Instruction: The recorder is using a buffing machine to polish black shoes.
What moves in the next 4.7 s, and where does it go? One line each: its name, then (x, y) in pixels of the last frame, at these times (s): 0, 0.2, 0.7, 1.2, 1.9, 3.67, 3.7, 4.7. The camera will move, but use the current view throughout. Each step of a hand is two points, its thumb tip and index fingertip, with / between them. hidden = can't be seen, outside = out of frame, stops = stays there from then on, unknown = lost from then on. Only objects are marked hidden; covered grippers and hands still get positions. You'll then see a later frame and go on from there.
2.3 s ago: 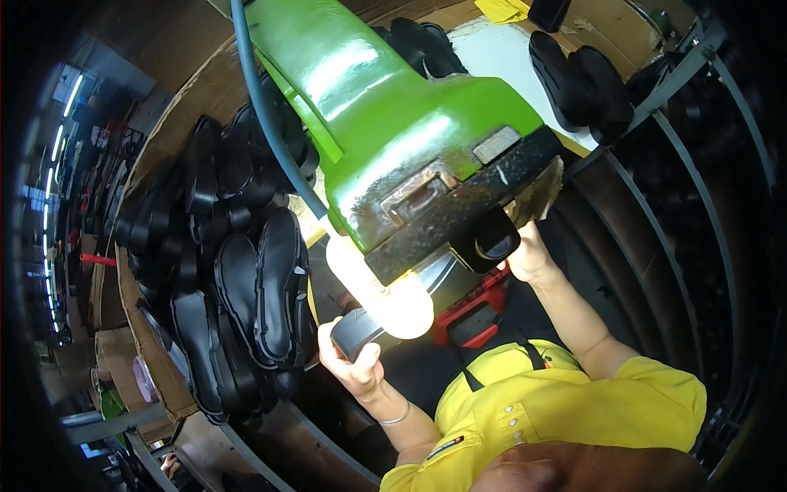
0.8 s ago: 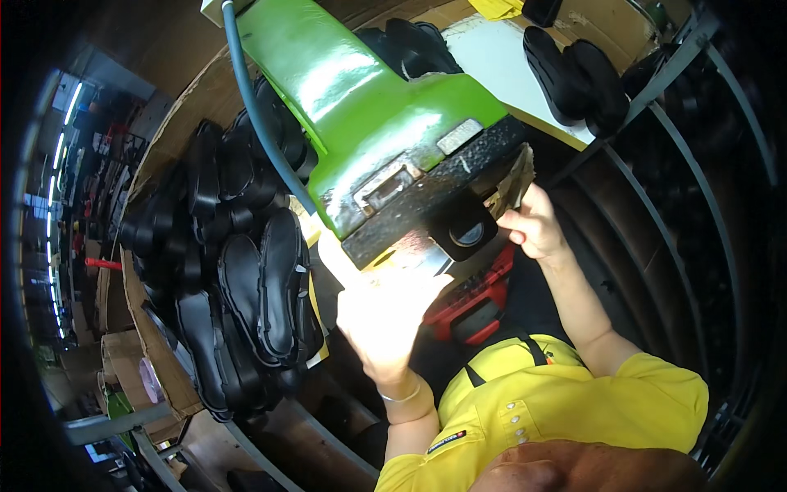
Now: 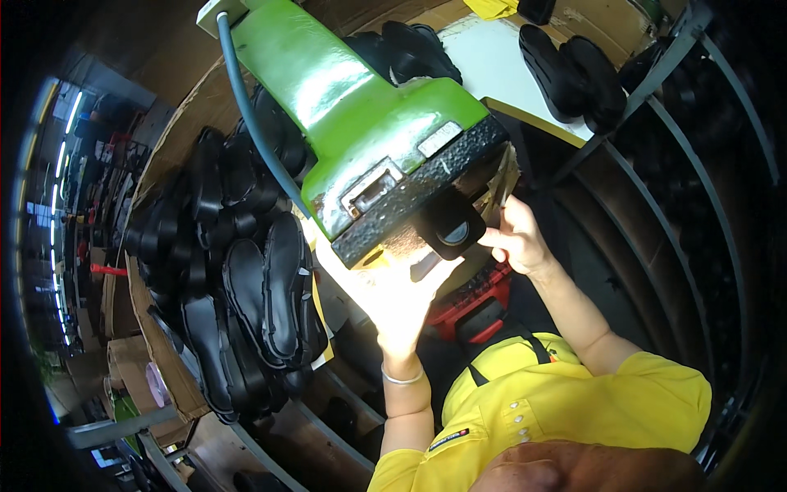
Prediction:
black rubber shoe sole: (430, 267) (429, 270) (425, 283) (482, 277) (475, 260) (438, 272) (438, 272) (442, 263)
left hand: (427, 258)/(413, 256) (423, 277)/(406, 281) (442, 284)/(424, 281) (462, 262)/(446, 251) (415, 263)/(392, 253) (425, 300)/(389, 289) (427, 299)/(391, 286) (446, 280)/(415, 278)
right hand: (476, 232)/(479, 207) (463, 257)/(466, 227) (442, 276)/(449, 237) (498, 299)/(482, 274) (532, 213)/(534, 169) (454, 280)/(466, 222) (455, 281)/(466, 224) (467, 273)/(471, 221)

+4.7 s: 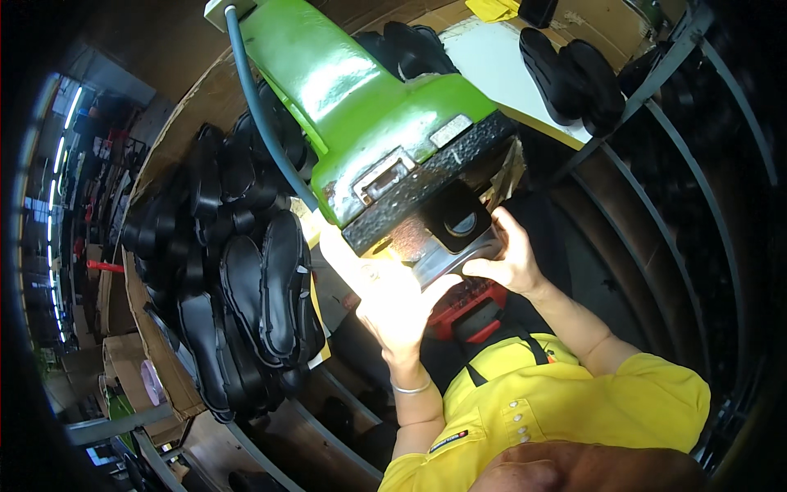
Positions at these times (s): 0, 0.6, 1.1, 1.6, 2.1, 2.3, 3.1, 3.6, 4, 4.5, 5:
black rubber shoe sole: (440, 262) (435, 278) (455, 257) (549, 124) (509, 69) stops
black rubber shoe sole: hidden hidden hidden (447, 45) (447, 45) (437, 41) (483, 242) (490, 258) (489, 239) (461, 262) (440, 275)
left hand: (445, 279)/(414, 277) (433, 300)/(432, 281) (447, 285)/(438, 283) (456, 261)/(449, 257) (444, 294)/(443, 291) (454, 263)/(455, 260) (487, 257)/(467, 259) (476, 268)/(452, 267) (460, 274)/(428, 258) (423, 312)/(393, 297) (397, 333)/(369, 316)
right hand: (466, 272)/(469, 220) (435, 296)/(451, 241) (458, 281)/(477, 229) (572, 157)/(593, 138) (469, 102)/(466, 89) (438, 90)/(441, 86) (501, 292)/(482, 255) (533, 256)/(532, 235) (541, 181)/(543, 158) (514, 207)/(516, 178) (492, 233)/(492, 206)

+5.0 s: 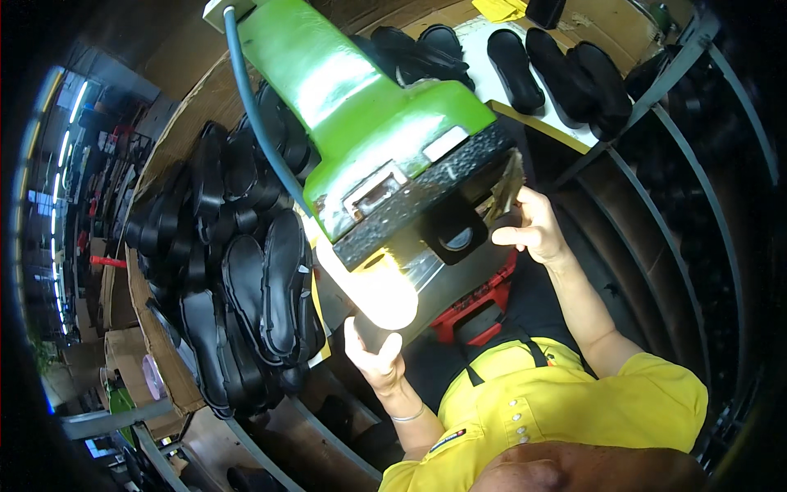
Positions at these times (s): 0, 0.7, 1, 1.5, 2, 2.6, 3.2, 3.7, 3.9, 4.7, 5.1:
black rubber shoe sole: (439, 280) (465, 254) (434, 279) (433, 267) (465, 279) (499, 254) (480, 252) (438, 277) (434, 274) (434, 279) (441, 275)
left hand: (396, 335)/(369, 317) (441, 267)/(422, 261) (410, 313)/(394, 308) (441, 271)/(419, 254) (455, 255)/(445, 259) (470, 273)/(451, 256) (436, 282)/(412, 268) (389, 321)/(369, 307) (416, 312)/(387, 289) (411, 300)/(375, 290) (421, 295)/(399, 294)
right hand: (494, 237)/(495, 209) (515, 209)/(519, 183) (465, 258)/(469, 229) (453, 266)/(458, 221) (453, 327)/(442, 302) (548, 245)/(545, 216) (538, 195)/(537, 145) (485, 253)/(488, 194) (485, 259)/(488, 202) (459, 280)/(468, 225) (462, 279)/(471, 221)

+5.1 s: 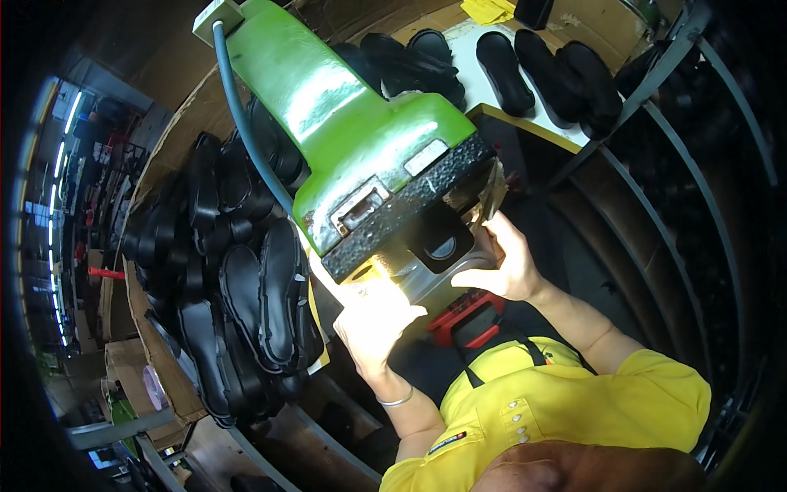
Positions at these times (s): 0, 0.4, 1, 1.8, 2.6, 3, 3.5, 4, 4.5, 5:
black rubber shoe sole: (433, 280) (436, 280) (448, 267) (446, 267) (445, 276) (450, 271) (422, 288) (470, 285) (511, 209) (555, 95)
left hand: (416, 300)/(395, 300) (428, 301)/(398, 289) (439, 293)/(415, 276) (418, 286)/(423, 262) (410, 295)/(385, 276) (425, 298)/(413, 281) (440, 310)/(393, 283) (449, 280)/(428, 269) (529, 270)/(523, 259) (511, 123)/(512, 102)
right hand: (456, 283)/(463, 225) (445, 294)/(454, 236) (461, 281)/(468, 226) (464, 276)/(470, 239) (446, 293)/(457, 251) (457, 289)/(467, 252) (429, 304)/(445, 250) (491, 304)/(485, 287) (552, 229)/(531, 190) (593, 107)/(597, 79)

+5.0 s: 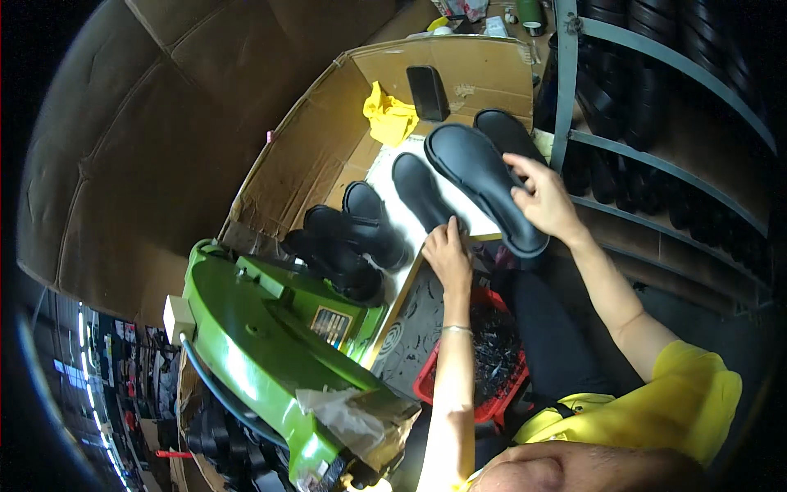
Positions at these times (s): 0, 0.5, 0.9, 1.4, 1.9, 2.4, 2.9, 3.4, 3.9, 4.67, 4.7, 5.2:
black rubber shoe sole: (424, 194) (409, 207) stops
black rubber shoe sole: (486, 187) (505, 148) (514, 146) stops
black rubber shoe sole: (342, 230) (342, 230) (349, 223) (492, 408) (477, 390) (482, 410) (468, 387) (464, 388) (441, 427) (435, 427) (435, 427) (430, 435)
left hand: (460, 238)/(451, 220) (473, 282)/(462, 269) (476, 385)/(478, 381) (525, 395)/(482, 384) (460, 398)/(451, 412) (456, 414)/(439, 407) (460, 422)/(429, 411) (436, 423)/(405, 413) (403, 462)/(388, 445) (418, 459)/(393, 449) (415, 459)/(391, 449) (419, 477)/(394, 465)
right hand: (518, 193)/(509, 157) (520, 134)/(516, 116) (381, 246)/(379, 235) (509, 404)/(503, 392) (514, 398)/(495, 383) (527, 400)/(509, 388) (500, 312)/(491, 283) (473, 303)/(459, 271) (468, 358)/(465, 327) (469, 352)/(464, 325) (468, 353)/(463, 326) (445, 406)/(440, 382)

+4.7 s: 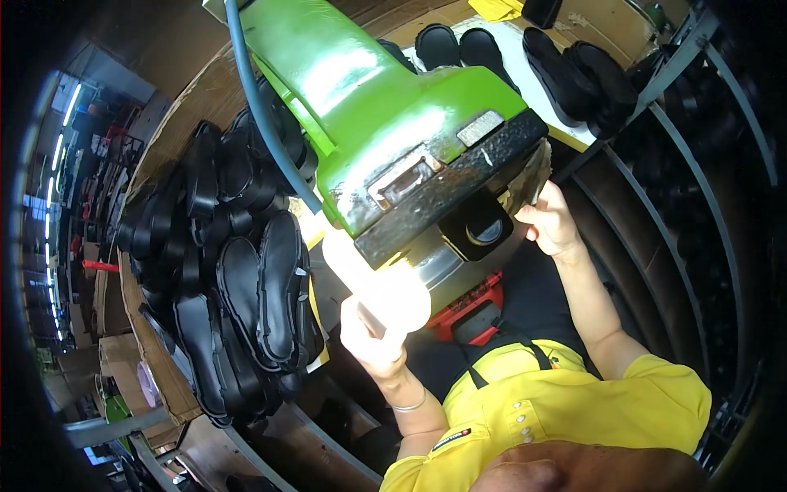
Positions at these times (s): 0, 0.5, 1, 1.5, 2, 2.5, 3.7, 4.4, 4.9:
black rubber shoe sole: (455, 273) (432, 288) (445, 270) (440, 281) (480, 272) (497, 251) (477, 264) (445, 275) (446, 280)
left hand: (402, 315)/(376, 292) (383, 347)/(356, 323) (410, 262)/(418, 253) (414, 291)/(405, 302) (463, 261)/(452, 261) (449, 273)/(428, 259) (435, 285)/(406, 273) (425, 295)/(394, 284) (428, 298)/(396, 292)
right hand: (513, 208)/(513, 182) (465, 257)/(469, 227) (479, 234)/(483, 212) (449, 276)/(456, 240) (470, 327)/(455, 288) (543, 252)/(543, 229) (490, 255)/(500, 204) (465, 279)/(475, 221) (467, 282)/(481, 222)

